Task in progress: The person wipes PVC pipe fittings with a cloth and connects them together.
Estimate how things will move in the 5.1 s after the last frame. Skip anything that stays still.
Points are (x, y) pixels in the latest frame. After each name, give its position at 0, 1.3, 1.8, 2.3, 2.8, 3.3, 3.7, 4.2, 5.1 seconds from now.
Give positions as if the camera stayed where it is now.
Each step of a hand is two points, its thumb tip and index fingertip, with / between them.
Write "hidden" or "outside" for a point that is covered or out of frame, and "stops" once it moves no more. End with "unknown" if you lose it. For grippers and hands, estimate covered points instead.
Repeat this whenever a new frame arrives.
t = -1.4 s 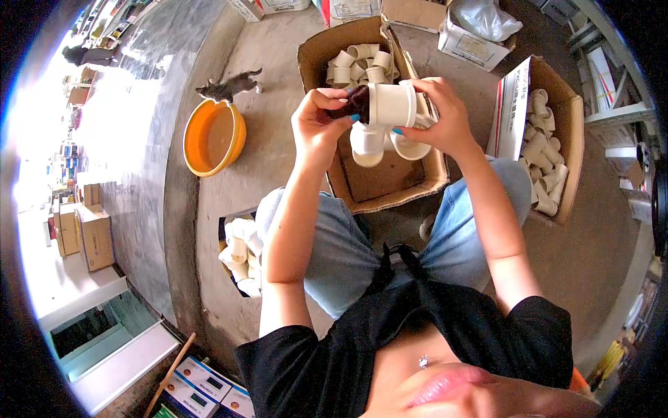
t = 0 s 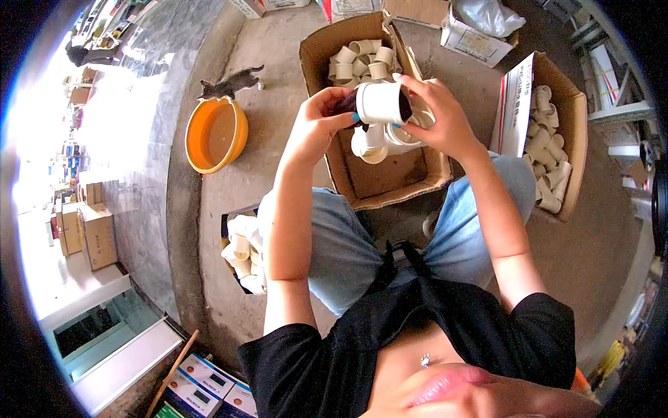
strung bunch of white PVC pipe fittings: (384, 117) (391, 103) (404, 143) (388, 105) (394, 139) (391, 128) (385, 131) (363, 125) (380, 126)
dark maroon cloth: (345, 104) (353, 102) (375, 121) (356, 98) (383, 112) (389, 115) (383, 116) (468, 71) (404, 83)
left hand: (353, 117)/(353, 94) (363, 108)/(349, 93) (377, 124)/(372, 112) (372, 116)/(357, 83) (393, 130)/(376, 93) (384, 135)/(380, 97) (381, 135)/(376, 96) (332, 116)/(320, 85) (363, 110)/(346, 84)
right hand: (404, 126)/(400, 79) (406, 116)/(411, 68) (417, 90)/(410, 109) (404, 114)/(413, 69) (395, 125)/(397, 98) (389, 128)/(403, 112) (387, 128)/(393, 126) (504, 75)/(494, 70) (413, 96)/(413, 85)

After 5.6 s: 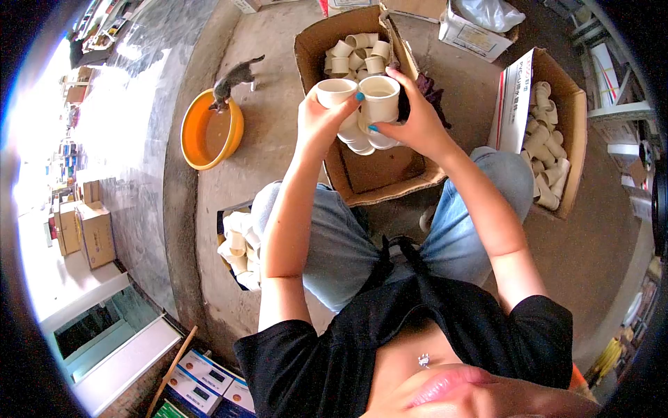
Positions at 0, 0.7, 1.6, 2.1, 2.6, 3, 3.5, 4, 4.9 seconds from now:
strung bunch of white PVC pipe fittings: (363, 111) (386, 112) (374, 122) (372, 113) (369, 136) (381, 131) (370, 152) (375, 134) (387, 133)
dark maroon cloth: (430, 96) (414, 90) (408, 90) (430, 107) (378, 98) (410, 130) (380, 98) (400, 109) (401, 97)
left hand: (359, 98)/(345, 86) (367, 122)/(363, 85) (378, 111)/(360, 91) (366, 103)/(347, 91) (378, 115)/(363, 87) (397, 134)/(380, 97) (373, 108)/(374, 109) (387, 131)/(369, 99) (376, 123)/(372, 115)
right hand: (376, 127)/(392, 68) (403, 118)/(404, 66) (413, 102)/(423, 83) (432, 85)/(437, 74) (379, 117)/(376, 89) (399, 87)/(390, 83) (373, 142)/(381, 85) (386, 132)/(392, 84) (388, 133)/(394, 79)

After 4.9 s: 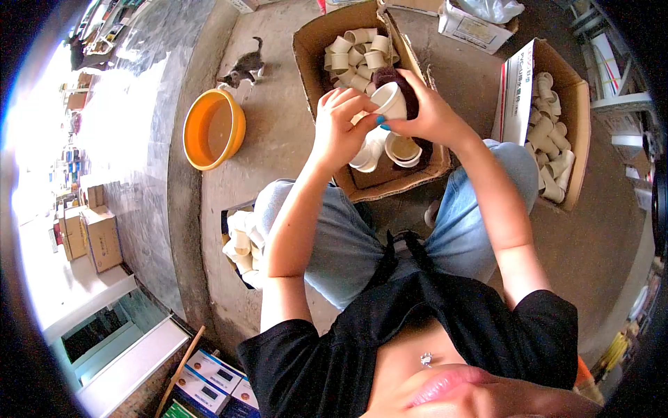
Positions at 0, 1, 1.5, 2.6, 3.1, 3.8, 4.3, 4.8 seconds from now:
strung bunch of white PVC pipe fittings: (386, 127) (391, 133) (357, 132) (386, 138) (383, 126) (372, 108) (384, 136) (368, 109)
dark maroon cloth: (400, 90) (417, 154) (359, 108) (432, 136) (409, 112) (389, 88) (395, 88) (390, 99)
left hand: (375, 117)/(371, 109) (387, 138)/(384, 130) (349, 102)/(356, 99) (365, 126)/(369, 110) (370, 115)/(366, 108) (373, 118)/(377, 112) (381, 124)/(380, 106) (379, 139)/(382, 128)
right hand: (388, 127)/(392, 73) (398, 149)/(381, 96) (380, 135)/(361, 102) (416, 123)/(386, 103) (388, 121)/(383, 87) (388, 126)/(391, 70) (398, 112)/(390, 75) (395, 130)/(385, 84)

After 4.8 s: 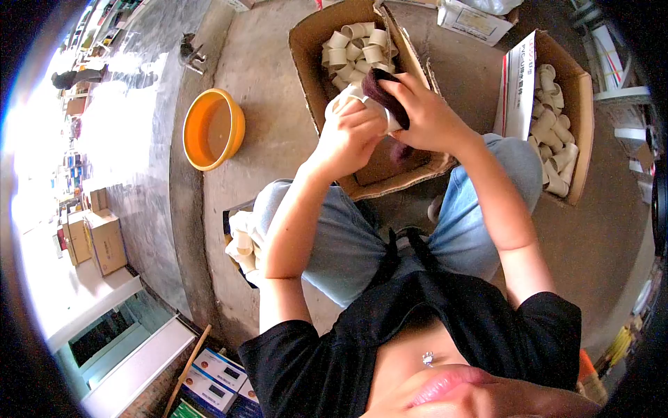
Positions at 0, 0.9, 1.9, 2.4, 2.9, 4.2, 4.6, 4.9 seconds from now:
strung bunch of white PVC pipe fittings: (365, 107) (369, 113) (361, 96) (369, 116) (361, 96) (365, 98) (365, 101) (359, 91)
dark maroon cloth: (387, 96) (380, 90) (387, 86) (391, 96) (389, 89) (408, 92) (402, 93) (389, 88)
left hand: (378, 137)/(380, 126) (384, 125)/(379, 117) (387, 123)/(382, 110) (372, 152)/(385, 136) (390, 128)/(382, 117) (343, 93)/(354, 83) (345, 94)/(357, 82) (348, 91)/(355, 79)
right hand: (394, 128)/(381, 81) (389, 111)/(376, 80) (393, 108)/(383, 76) (393, 135)/(381, 84) (386, 122)/(385, 74) (411, 97)/(414, 75) (398, 91)/(395, 67) (387, 83)/(384, 60)

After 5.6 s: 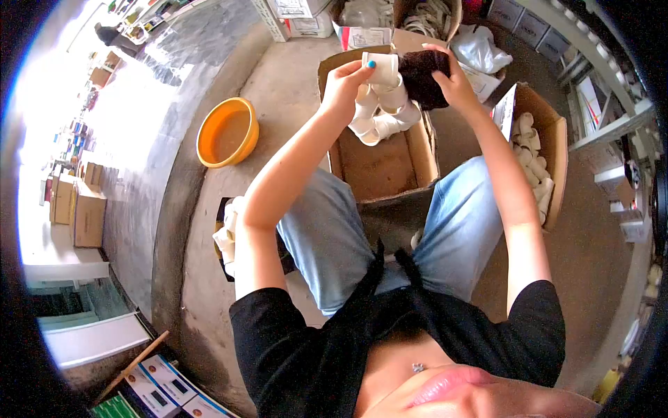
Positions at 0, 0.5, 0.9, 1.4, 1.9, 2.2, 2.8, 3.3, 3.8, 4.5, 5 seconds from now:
strung bunch of white PVC pipe fittings: (381, 99) (365, 88) (369, 91) (375, 103) (378, 102) (382, 110) (387, 113) (390, 104) (380, 114) stops
dark maroon cloth: (424, 77) (397, 86) (402, 86) (410, 85) (404, 85) (404, 79) (413, 93) (434, 118) (411, 96) (410, 97) (418, 121)
left hand: (372, 64)/(378, 64) (355, 65)/(362, 64) (368, 82)/(361, 64) (369, 82)/(349, 57) (362, 80)/(368, 69) (360, 74)/(370, 69) (380, 77)/(383, 76) (397, 103)/(392, 73) (369, 75)/(376, 81) (374, 84)/(379, 87) (385, 106)/(383, 73)
right hand: (435, 70)/(428, 48) (403, 64)/(395, 52) (402, 73)/(397, 56) (410, 78)/(403, 58) (403, 82)/(399, 71) (399, 91)/(389, 69) (401, 83)/(395, 66) (413, 82)/(404, 88) (410, 94)/(400, 76) (401, 99)/(396, 81) (404, 85)/(395, 93)

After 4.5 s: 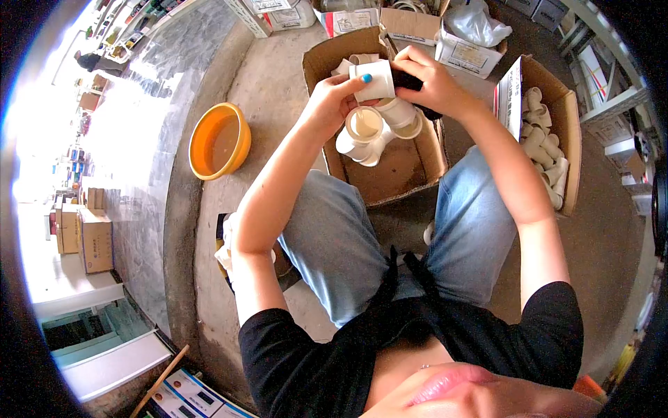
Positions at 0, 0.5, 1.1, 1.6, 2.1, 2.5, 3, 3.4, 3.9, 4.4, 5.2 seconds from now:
strung bunch of white PVC pipe fittings: (376, 110) (379, 106) (373, 82) (375, 110) (381, 89) (373, 102) (373, 92) (377, 119) (392, 131) (382, 118) (401, 127)
dark maroon cloth: (410, 86) (422, 115) (410, 92) (420, 114) (421, 97) (413, 108) (412, 93) (392, 76) (385, 76) (365, 66) (387, 72)
left hand: (364, 75)/(370, 77) (380, 101)/(373, 60) (367, 89)/(358, 58) (370, 104)/(370, 66) (362, 93)/(358, 62) (367, 99)/(364, 66) (374, 91)/(360, 59) (369, 72)/(360, 65) (400, 95)/(382, 75) (350, 67)/(361, 67) (392, 112)/(412, 78)
right hand: (399, 90)/(390, 68) (401, 72)/(390, 83) (396, 84)/(398, 76) (397, 77)/(390, 87) (407, 82)/(407, 73) (398, 85)/(400, 81) (417, 59)/(400, 61) (390, 82)/(402, 44) (391, 66)/(392, 58) (378, 97)/(377, 78) (382, 100)/(389, 78)

